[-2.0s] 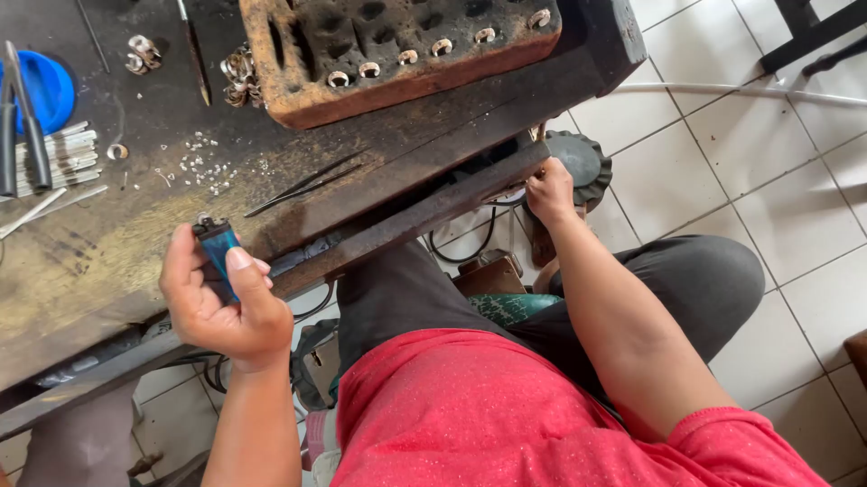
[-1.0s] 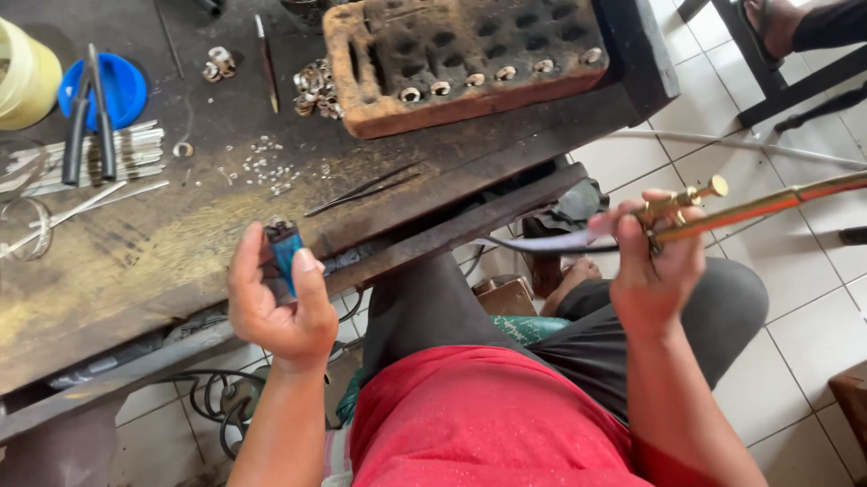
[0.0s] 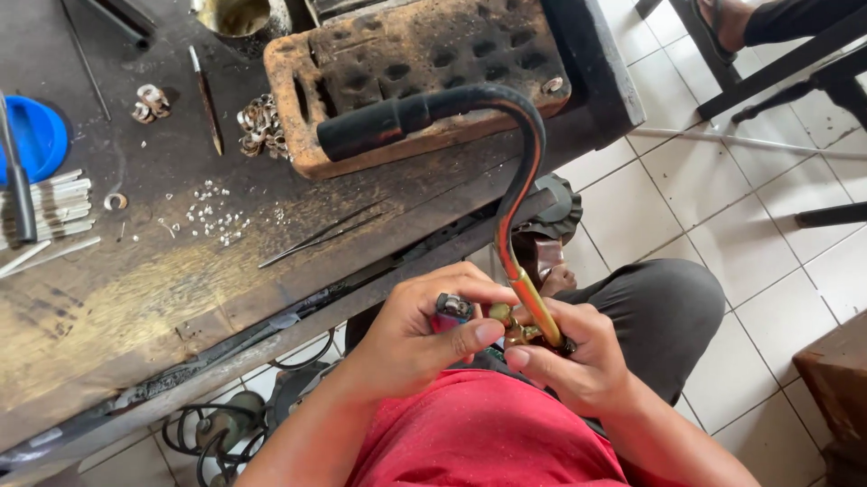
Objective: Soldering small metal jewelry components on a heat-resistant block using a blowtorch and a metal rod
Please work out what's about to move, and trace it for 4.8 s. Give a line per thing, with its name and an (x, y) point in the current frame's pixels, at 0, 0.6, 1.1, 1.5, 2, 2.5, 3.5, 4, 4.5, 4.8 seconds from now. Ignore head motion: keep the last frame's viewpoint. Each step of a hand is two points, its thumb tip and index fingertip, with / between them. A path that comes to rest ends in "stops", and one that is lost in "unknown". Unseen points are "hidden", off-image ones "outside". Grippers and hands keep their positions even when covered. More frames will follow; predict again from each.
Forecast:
blue lighter: (451, 314) (445, 288) (358, 236) (367, 240) (448, 315) (111, 292) (114, 286) stops
curved-neck blowtorch: (507, 223) (505, 207) (525, 248) (504, 253) (533, 239) (592, 219) (610, 219) (683, 173) (774, 133) (794, 111)
thin metal rod: (85, 60) (85, 60) (85, 60) (85, 60) (85, 60) hidden hidden hidden hidden (375, 288)
left hand: (499, 327)/(518, 301) (506, 298)/(501, 269) (325, 222)/(385, 206) (294, 187)/(409, 221) (401, 271)/(492, 301) (110, 321)/(84, 280) unknown
right hand: (509, 351)/(507, 330) (506, 317)/(511, 299) (512, 335)/(513, 318) (502, 343)/(505, 341) (521, 328)/(521, 314) (549, 316)/(549, 304) (560, 313)/(563, 291) (631, 280)/(637, 255) (728, 249)/(722, 215) (747, 209)/(736, 173)

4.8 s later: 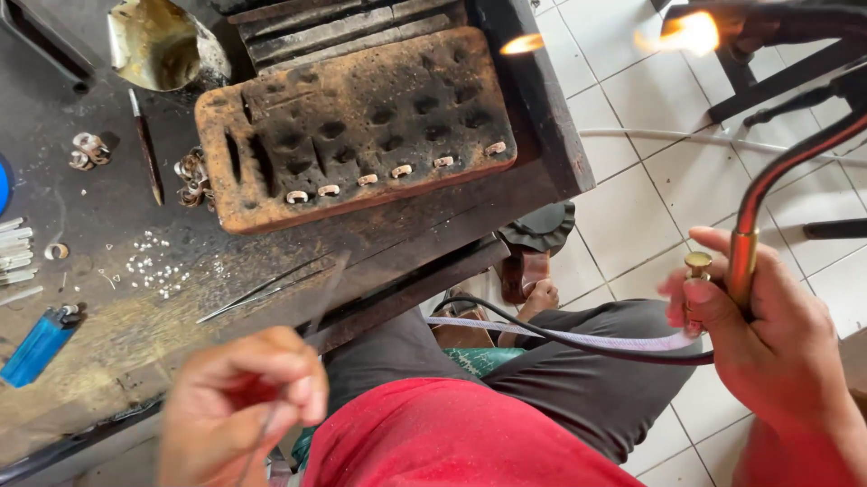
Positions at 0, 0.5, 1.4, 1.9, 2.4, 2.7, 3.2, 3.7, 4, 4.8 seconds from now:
curved-neck blowtorch: (761, 183) (710, 208) (697, 229) (699, 233) (687, 237) (745, 237) (700, 249) (702, 250) (696, 253) (694, 255)
thin metal rod: (294, 365) (347, 268) (416, 246) (409, 236) (406, 246) (404, 244) (407, 219) (408, 224) (410, 218) (413, 215)
left hand: (285, 412)/(292, 371) (366, 271)/(374, 256) (426, 241)/(434, 224) (425, 237)/(429, 221) (422, 240)/(429, 227) (421, 239)/(426, 227) (421, 234)/(428, 218) stops
right hand: (704, 284)/(697, 241) (664, 293)/(683, 274) (669, 314)/(680, 325) (673, 320)/(677, 311) (659, 324)/(680, 333) (691, 319)/(698, 321) (672, 327)/(685, 338) (669, 328)/(697, 349) (664, 329)/(688, 345) (661, 329)/(684, 342)

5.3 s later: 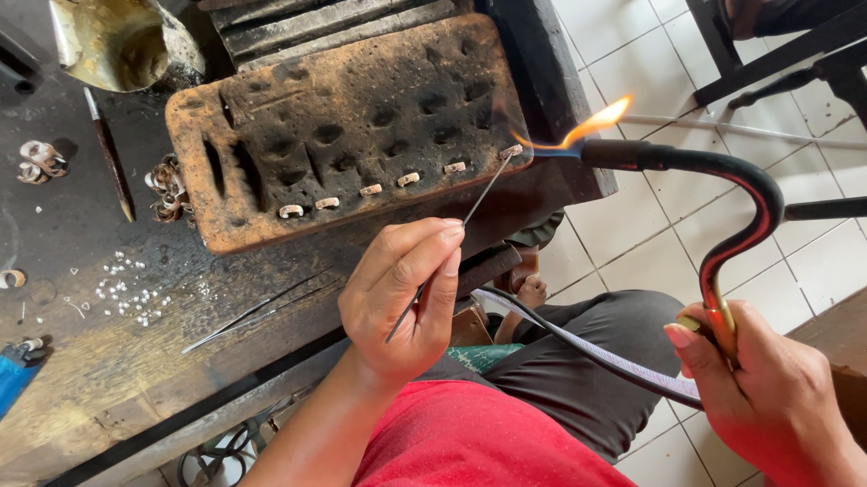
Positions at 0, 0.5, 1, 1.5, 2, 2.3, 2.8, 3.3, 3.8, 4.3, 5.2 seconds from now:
curved-neck blowtorch: (714, 260) (734, 258) (726, 259) (741, 259) (739, 263) (725, 264) (719, 263) stops
right hand: (681, 336)/(707, 351) (695, 333)/(708, 338) (691, 336)/(704, 335) (698, 334)/(706, 341) (705, 340)/(715, 339) (695, 341)/(708, 343) (687, 336)/(696, 335) (687, 335)/(697, 335) (688, 336)/(696, 336) (683, 340)/(711, 356) (684, 338)/(701, 341)

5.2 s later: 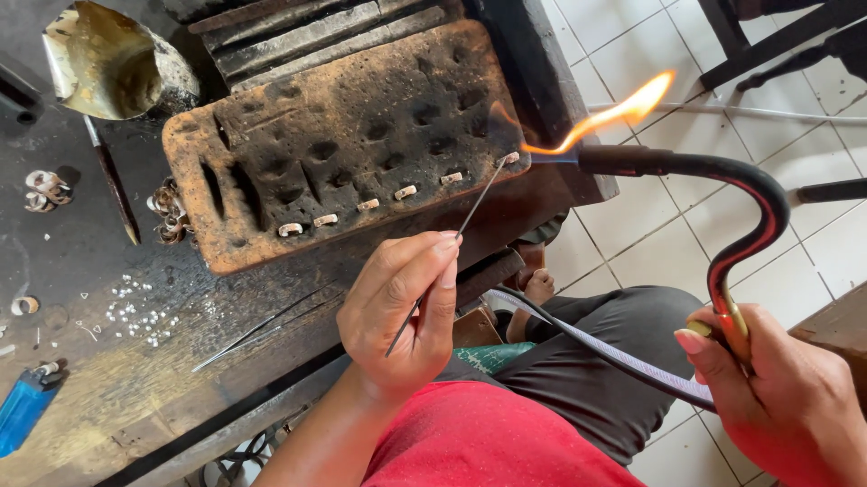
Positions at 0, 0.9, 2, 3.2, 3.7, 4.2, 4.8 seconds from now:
curved-neck blowtorch: (722, 264) (724, 265) (716, 263) (743, 256) (736, 264) (747, 271) (735, 269)
thin metal rod: (446, 257) (445, 260) (453, 258) (431, 252) (422, 255) (421, 254) (426, 242)
left hand: (450, 265)/(453, 249) (449, 269)/(452, 250) (456, 268)/(461, 249) (436, 261)/(438, 241) (423, 265)/(429, 246) (424, 261)/(429, 244) (428, 253)/(434, 234)
right hand: (693, 339)/(711, 340) (694, 340)/(708, 344) (690, 341)/(728, 363) (709, 331)/(717, 330) (707, 348)/(717, 352) (712, 350)/(722, 359) (699, 342)/(707, 344)

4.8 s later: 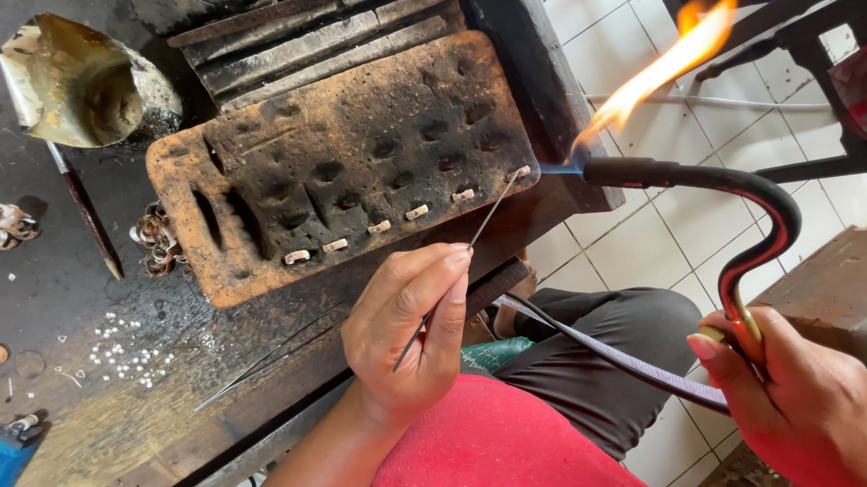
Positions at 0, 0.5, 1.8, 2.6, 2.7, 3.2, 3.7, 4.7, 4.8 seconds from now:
curved-neck blowtorch: (734, 269) (733, 270) (748, 271) (711, 265) (711, 265) (709, 264) (711, 263) (728, 265) (723, 267)
left hand: (459, 281)/(465, 262) (459, 281)/(466, 262) (449, 302)/(456, 282) (465, 297)/(467, 281) (464, 298)/(469, 280) (464, 296)/(467, 279) (462, 294)/(468, 277) (462, 301)/(466, 283) (461, 300)/(463, 288)
right hand: (705, 341)/(710, 341) (702, 341)/(709, 339) (717, 344)/(721, 342) (694, 339)/(708, 335) (694, 338)/(705, 330) (690, 335)/(701, 325) (692, 335)/(702, 324) (708, 339)/(711, 328) (708, 341)/(714, 327)

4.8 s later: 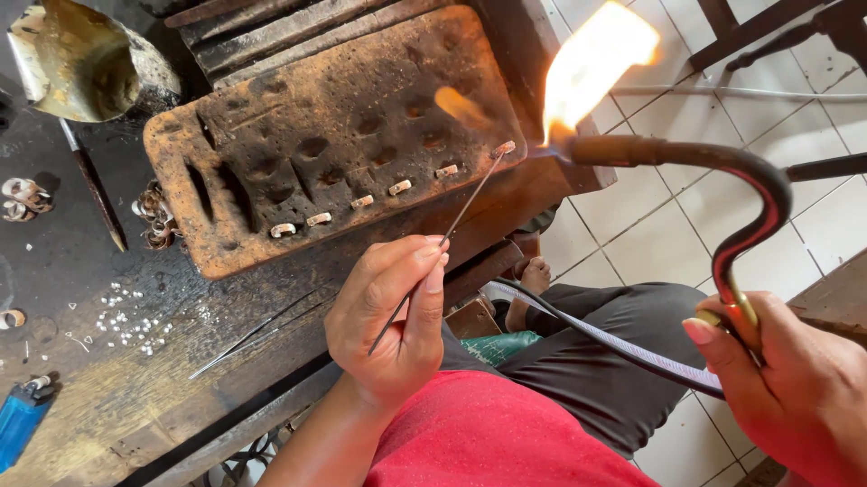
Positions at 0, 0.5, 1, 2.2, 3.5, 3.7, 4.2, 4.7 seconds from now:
curved-neck blowtorch: (726, 250) (756, 247) (754, 241) (728, 247) (799, 246) (737, 257) (740, 253) (786, 249)
right hand: (707, 327)/(716, 314) (725, 328)/(731, 324) (723, 331)/(726, 328) (711, 326)/(724, 338) (746, 330)/(752, 330) (723, 339)/(731, 334) (720, 335)/(728, 333) (739, 331)/(744, 332)

